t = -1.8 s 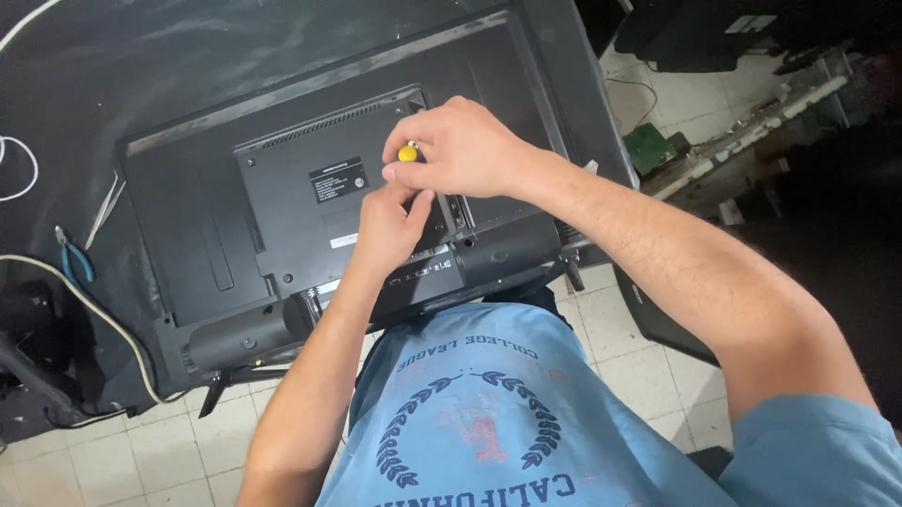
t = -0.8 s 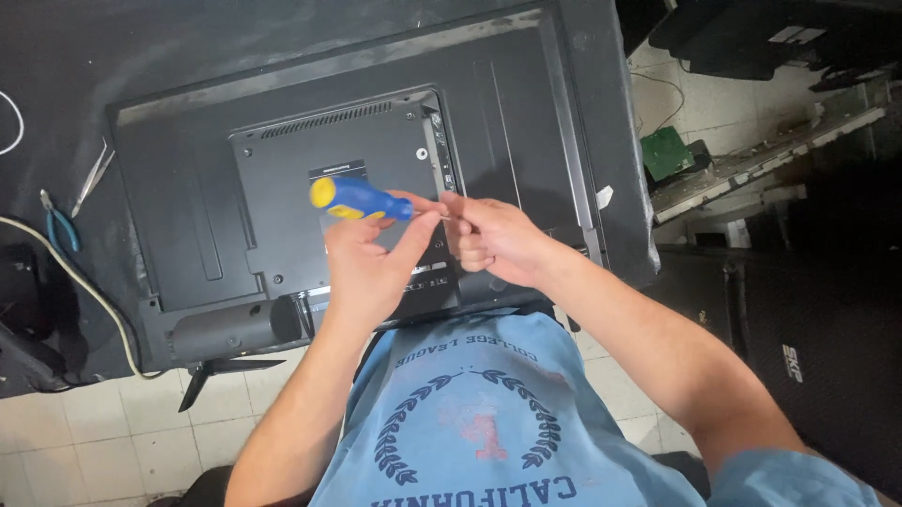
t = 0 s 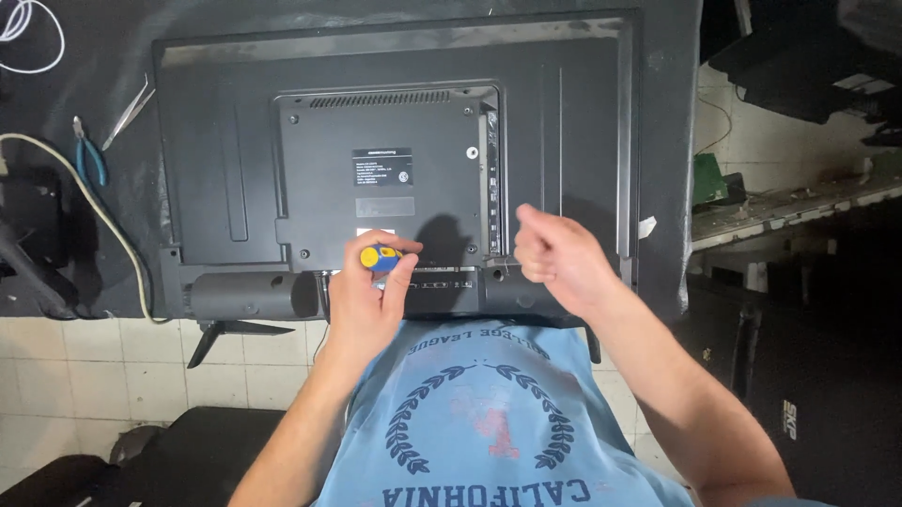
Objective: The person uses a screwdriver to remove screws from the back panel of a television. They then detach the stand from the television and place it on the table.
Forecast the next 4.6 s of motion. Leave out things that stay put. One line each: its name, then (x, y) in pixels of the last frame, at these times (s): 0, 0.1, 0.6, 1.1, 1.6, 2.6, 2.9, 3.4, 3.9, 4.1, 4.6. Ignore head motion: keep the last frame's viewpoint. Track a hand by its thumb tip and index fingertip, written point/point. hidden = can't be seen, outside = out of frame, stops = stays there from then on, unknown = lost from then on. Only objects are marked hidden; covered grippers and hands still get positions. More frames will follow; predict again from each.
blue and yellow screwdriver: (386, 258) (386, 259) (429, 314) hidden hidden hidden hidden hidden hidden hidden hidden
left hand: (413, 259)/(395, 239) (412, 259)/(394, 239) (424, 296)/(436, 290) (429, 305)/(439, 317) (430, 294)/(431, 291) (421, 294)/(426, 293) (412, 302)/(420, 300) (420, 298)/(423, 286) (421, 297)/(422, 272) (424, 307)/(426, 290) (422, 303)/(424, 287)
right hand: (525, 208)/(548, 252) (493, 223)/(502, 255) (443, 273)/(453, 275) (448, 275)/(465, 280) (455, 265)/(472, 279) stops

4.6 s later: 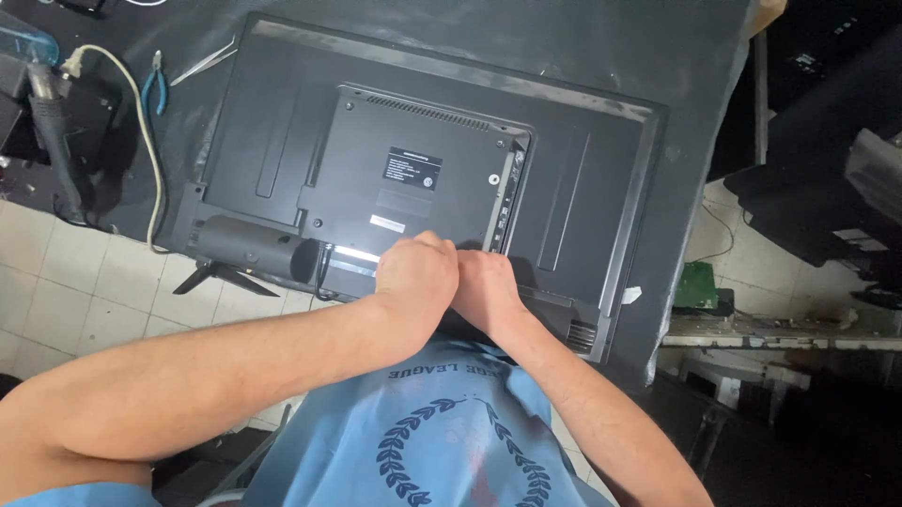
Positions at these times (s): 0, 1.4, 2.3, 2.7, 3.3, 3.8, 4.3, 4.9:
left hand: (411, 294)/(417, 281) (298, 258)/(303, 260) (305, 261)/(310, 279) (306, 251)/(319, 267) (302, 251)/(317, 268) (301, 254)/(314, 268) (311, 250)/(311, 258) (282, 268)/(311, 264)
right hand: (450, 278)/(462, 290) (435, 262)/(440, 263) (522, 163)/(527, 155) (519, 172)/(526, 157) (524, 162)/(522, 161) (524, 169)/(530, 154) (524, 169)/(523, 160) (531, 173)/(524, 180)

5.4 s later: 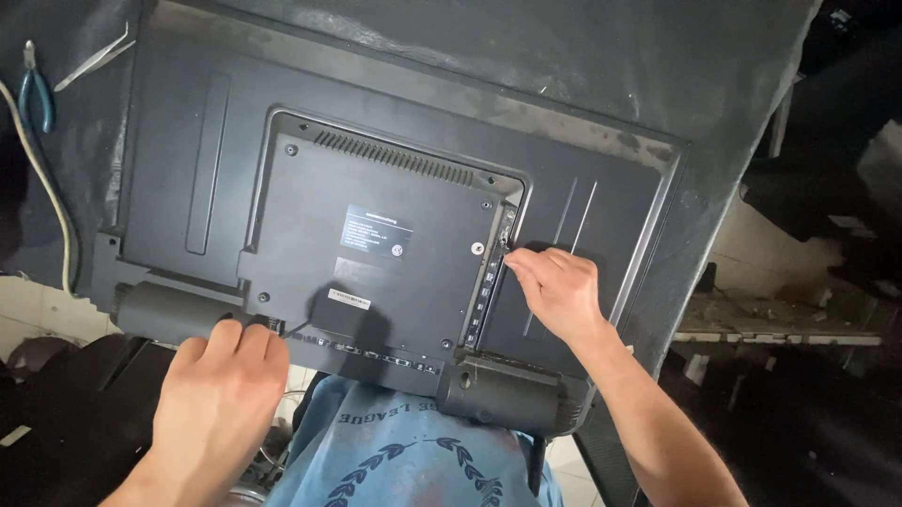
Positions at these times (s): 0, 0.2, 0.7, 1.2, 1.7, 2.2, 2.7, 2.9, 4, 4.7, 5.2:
blue and yellow screwdriver: (295, 330) (298, 328) (299, 330) (299, 334) (289, 339) (289, 342) (292, 339) (290, 342) (248, 365) (143, 409) (41, 256)
short black cable with metal connector: (505, 241) (507, 243) (500, 305) (503, 326) (496, 339) (499, 340) (500, 336) (500, 338) (499, 262) stops
left hand: (222, 369)/(251, 387) (221, 374)/(253, 388) (224, 380)/(255, 389) (219, 386)/(253, 392) (260, 370)/(248, 394) (230, 390)/(244, 387) (244, 363)/(250, 372) (245, 371)/(249, 372) (225, 369)/(193, 384) (124, 397)/(127, 408) (45, 240)/(59, 248)
right hand: (518, 257)/(512, 262) (518, 260)/(514, 266) (513, 321)/(501, 337) (522, 349)/(517, 358) (512, 368)/(512, 374) (514, 366)/(515, 371) (513, 367)/(513, 365) (512, 368)/(510, 366) (323, 362)/(318, 342) (292, 329)/(295, 334) (288, 325)/(298, 328)

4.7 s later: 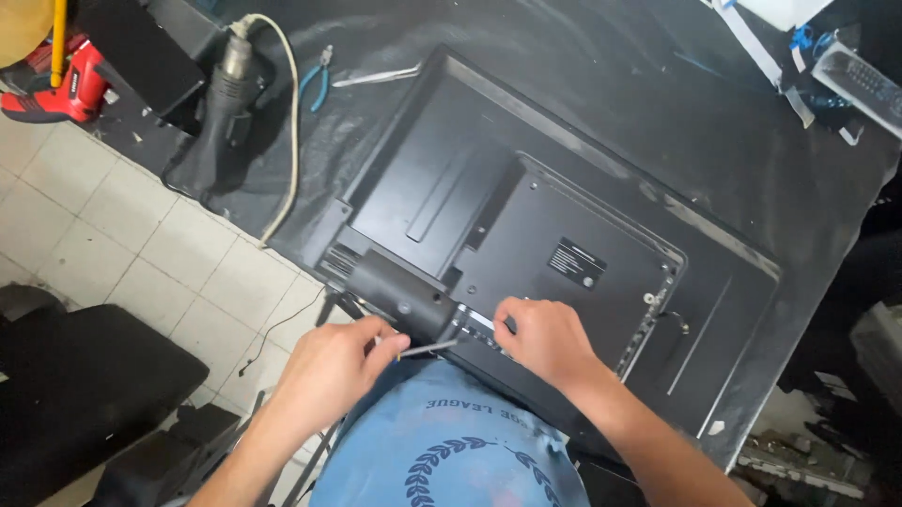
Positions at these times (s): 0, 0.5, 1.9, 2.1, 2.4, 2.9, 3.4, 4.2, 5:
blue and yellow screwdriver: (404, 352) (314, 207) (319, 215) (319, 214) (320, 215) (348, 227) (462, 297) (487, 347) (494, 348)
left hand: (401, 336)/(382, 350) (331, 195)/(325, 205) (331, 203)/(323, 214) (331, 204)/(322, 215) (333, 203)/(324, 215) (358, 246)/(347, 211) (464, 323)/(444, 280) (497, 352)/(486, 337) (503, 357)/(501, 337)

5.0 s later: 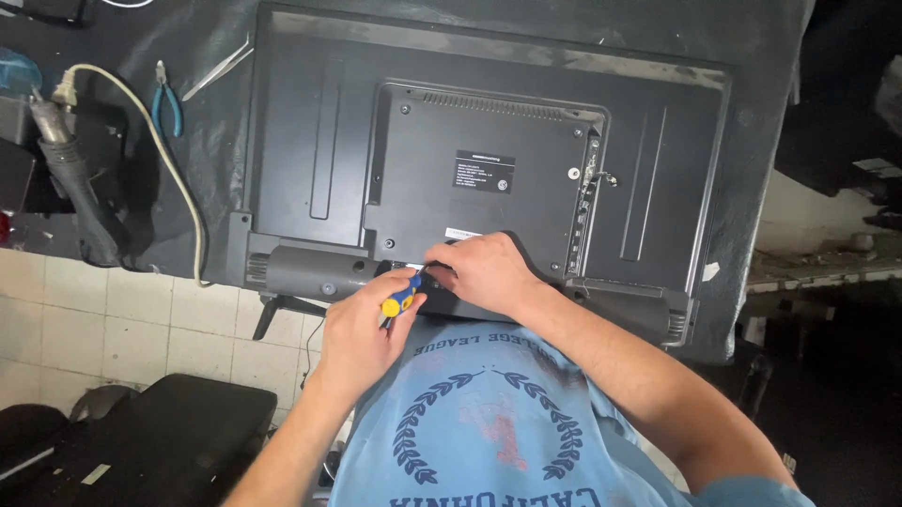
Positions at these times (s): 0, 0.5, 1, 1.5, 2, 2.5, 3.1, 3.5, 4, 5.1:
blue and yellow screwdriver: (404, 296) (430, 295) (427, 286) (424, 278) (421, 271) (323, 306) (265, 271) (282, 262) (271, 263) (343, 196)
left hand: (421, 299)/(404, 283) (435, 294)/(423, 291) (399, 281)/(405, 297) (408, 277)/(408, 286) (382, 288)/(382, 295) (340, 307)/(321, 306) (278, 264)/(266, 258) (283, 257)/(288, 259) (273, 253)/(284, 255) (362, 210)/(322, 191)
right hand: (436, 270)/(435, 263) (437, 267)/(438, 265) (438, 263)/(449, 270) (441, 263)/(463, 276) (438, 267)/(442, 271) (460, 163)/(466, 176) (243, 13)/(250, 32) outside outside (701, 191)/(680, 193)

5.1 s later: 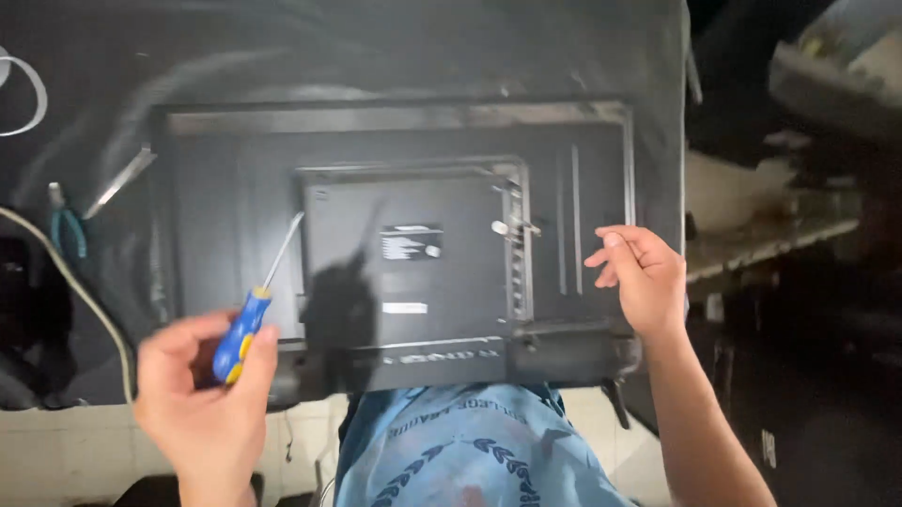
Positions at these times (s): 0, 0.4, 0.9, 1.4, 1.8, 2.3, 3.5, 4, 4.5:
blue and yellow screwdriver: (249, 321) (490, 216) (516, 263) (518, 267) (511, 274) (507, 284) (511, 278) (518, 263) (542, 261)
short black cable with metal connector: (528, 228) (528, 228) (558, 298) (562, 322) (569, 340) (570, 337) (571, 335) (584, 354) (579, 295)
left hand: (272, 330)/(225, 322) (503, 211)/(469, 198) (528, 266)/(505, 249) (528, 271)/(510, 250) (522, 279)/(503, 260) (521, 289)/(499, 271) (525, 282)/(502, 266) (533, 266)/(513, 249) (538, 260)/(543, 250)
right hand: (609, 236)/(592, 237) (541, 250)/(537, 214) (566, 287)/(551, 289) (563, 313)/(551, 313) (574, 335)/(559, 333) (594, 361)/(571, 359) (592, 369)/(578, 367) (586, 337)/(566, 338) (588, 290)/(573, 280)

